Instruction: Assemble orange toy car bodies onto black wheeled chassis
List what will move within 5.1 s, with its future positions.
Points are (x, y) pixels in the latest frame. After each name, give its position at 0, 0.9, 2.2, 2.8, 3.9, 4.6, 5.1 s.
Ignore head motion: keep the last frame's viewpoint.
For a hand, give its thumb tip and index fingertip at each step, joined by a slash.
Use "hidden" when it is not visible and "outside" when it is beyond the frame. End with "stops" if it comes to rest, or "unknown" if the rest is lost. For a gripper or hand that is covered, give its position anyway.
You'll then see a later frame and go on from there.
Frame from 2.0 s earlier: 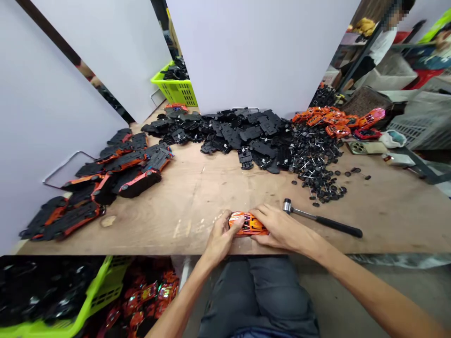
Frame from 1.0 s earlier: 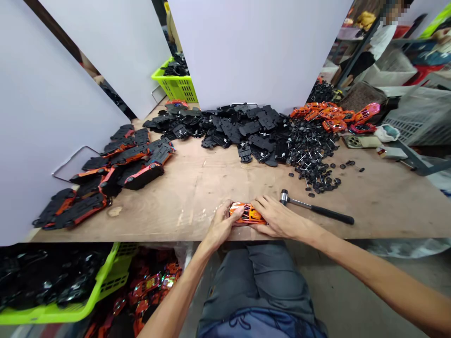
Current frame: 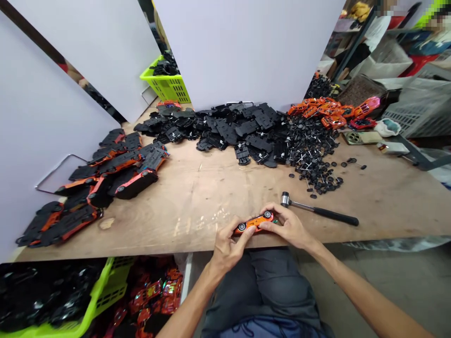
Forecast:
small mallet with black handle: (319, 210) (319, 210) (319, 210) (319, 210) (323, 219) (300, 244) (307, 232)
orange toy car with black chassis: (254, 223) (261, 223) (254, 218) (251, 220) (257, 261) (254, 256) (252, 255)
left hand: (253, 229)/(254, 223) (265, 228)/(257, 223) (265, 225)/(254, 212) (249, 215)/(250, 217) (258, 277)/(269, 258) (249, 262)/(263, 249) (249, 261)/(263, 247)
right hand: (261, 224)/(261, 215) (261, 223)/(261, 218) (264, 228)/(270, 204) (261, 220)/(256, 215) (303, 215)/(300, 213) (292, 239)/(268, 230) (291, 230)/(274, 222)

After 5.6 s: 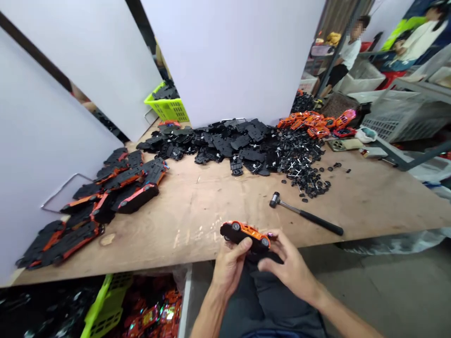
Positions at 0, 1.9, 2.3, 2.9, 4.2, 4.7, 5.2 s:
orange toy car with black chassis: (245, 236) (117, 173) hidden hidden hidden hidden hidden
black wheeled chassis: hidden hidden (189, 155) (230, 194) (234, 209) hidden hidden
left hand: (246, 241)/(242, 227) (142, 165)/(135, 165) (195, 149)/(192, 152) (229, 213)/(229, 205) (228, 204)/(224, 207) unknown
right hand: (261, 255)/(264, 233) (285, 192)/(282, 189) (299, 166)/(296, 166) (277, 145)/(280, 146) (311, 134)/(308, 122) (314, 134)/(305, 119) (281, 158)/(260, 148)

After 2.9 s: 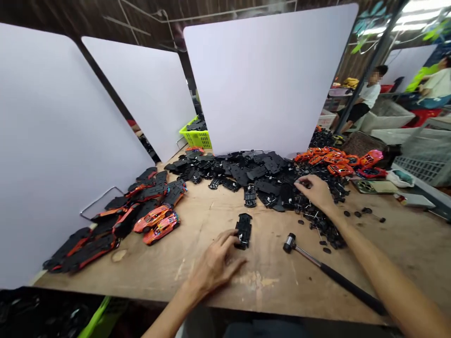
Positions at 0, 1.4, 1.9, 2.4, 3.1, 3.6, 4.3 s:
black wheeled chassis: (243, 230) (246, 247) hidden hidden (237, 269) (221, 285) (250, 289)
orange toy car body: hidden hidden hidden (291, 193) (254, 218) (262, 280) (250, 277)
orange toy car body: hidden hidden hidden (283, 183) (230, 219) stops
orange toy car body: hidden hidden hidden (299, 201) (275, 206) stops
left hand: (240, 253)/(240, 243) (240, 241)/(235, 242) unknown
right hand: (296, 181)/(299, 182) (334, 173)/(330, 160) (338, 172)/(327, 155) (301, 196)/(278, 184) (250, 230)/(250, 216) (268, 284)/(267, 259) (256, 299)/(252, 266)

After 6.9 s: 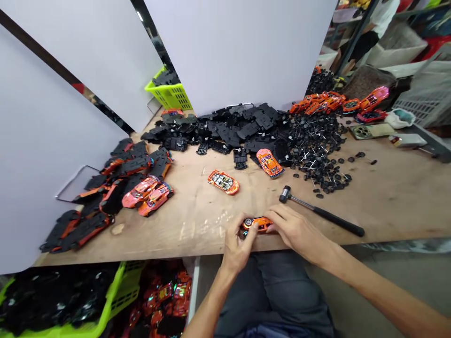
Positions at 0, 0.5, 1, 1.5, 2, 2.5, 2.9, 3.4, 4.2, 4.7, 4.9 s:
small mallet with black handle: (320, 212) (320, 212) (319, 210) (308, 228) (300, 220) (325, 218) (325, 213) stops
black wheeled chassis: (256, 223) (263, 219) (264, 257) (259, 253) (259, 252) (264, 255) (259, 240) (258, 237) (253, 260) (219, 260) (213, 250)
orange toy car body: (256, 225) (263, 222) (255, 266) (256, 266) (256, 262) (264, 263) (259, 232) (258, 230) (252, 252) (227, 256) (220, 246)
left hand: (259, 222)/(259, 225) (259, 227)/(264, 224) (269, 273)/(276, 263) (259, 259)/(271, 251) (258, 258)/(270, 251) (269, 263)/(279, 262) (268, 247)/(261, 225) (262, 238)/(258, 230) (266, 258)/(257, 252) (219, 233)/(238, 238) (214, 225)/(231, 235)
right hand: (274, 223)/(264, 224) (270, 222)/(270, 215) (302, 206)/(304, 203) (297, 230)/(275, 221) (294, 222)/(273, 214) (313, 212)/(301, 203) (275, 251)/(277, 235) (274, 234)/(274, 229) (263, 259)/(247, 253) (288, 203)/(285, 195) (288, 215)/(286, 211)

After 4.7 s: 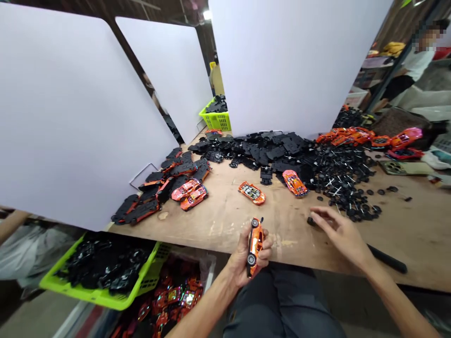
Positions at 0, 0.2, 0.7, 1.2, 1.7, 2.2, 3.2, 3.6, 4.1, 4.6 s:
black wheeled chassis: (250, 247) (244, 241) (160, 173) (173, 171) stops
orange toy car body: (256, 247) (248, 239) (159, 176) hidden hidden hidden hidden hidden hidden hidden
orange toy car body: (252, 192) (252, 192) (252, 192) (252, 192) (252, 192) (252, 192) (252, 192) (269, 188) (277, 214) (269, 224)
black wheeled chassis: (266, 175) (266, 175) (266, 175) (265, 175) (263, 195) (267, 231) (263, 232) (244, 227) (241, 230) (269, 232)
left hand: (252, 225)/(264, 236) (247, 220)/(257, 233) (176, 165)/(170, 164) (244, 177)/(244, 173) (273, 190)/(269, 183) (263, 217)/(259, 220) (258, 221)/(250, 225) (237, 220)/(229, 225) (237, 221)/(229, 224) (252, 210)/(254, 219)
right hand: (311, 216)/(307, 211) (310, 229)/(307, 227) (309, 223)/(305, 218) (264, 181)/(264, 182) (285, 179)/(281, 182) (334, 170)/(333, 172) (259, 214)/(257, 195) (267, 196)/(263, 177) (277, 225)/(273, 207) (269, 235)/(266, 218)

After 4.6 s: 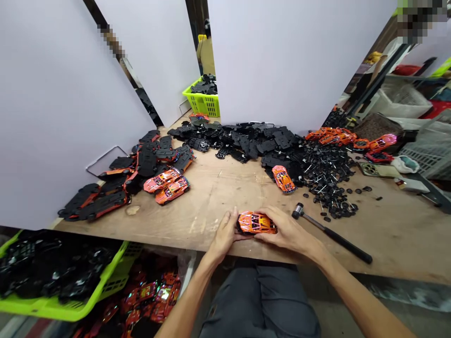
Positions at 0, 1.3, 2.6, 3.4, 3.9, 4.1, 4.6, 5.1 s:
small mallet with black handle: (330, 234) (330, 234) (330, 234) (330, 234) (330, 234) (330, 238) (306, 256) (294, 243)
orange toy car body: (256, 223) (271, 235) (270, 224) (271, 233) (262, 270) (257, 278) (258, 280) (255, 276)
black wheeled chassis: (255, 231) (273, 230) (273, 231) (273, 228) (273, 273) (268, 270) (262, 268) (260, 267)
left hand: (241, 209)/(241, 218) (270, 237)/(267, 237) (275, 230)/(271, 223) (268, 231)/(269, 230) (279, 288)/(276, 276) (268, 275)/(278, 270) (261, 272)/(273, 265) (260, 270)/(272, 265)
right hand: (256, 236)/(254, 217) (276, 234)/(276, 227) (280, 236)/(282, 225) (276, 234)/(278, 229) (304, 230)/(302, 224) (310, 226)/(311, 228) (297, 249)/(274, 238) (289, 239)/(269, 230)

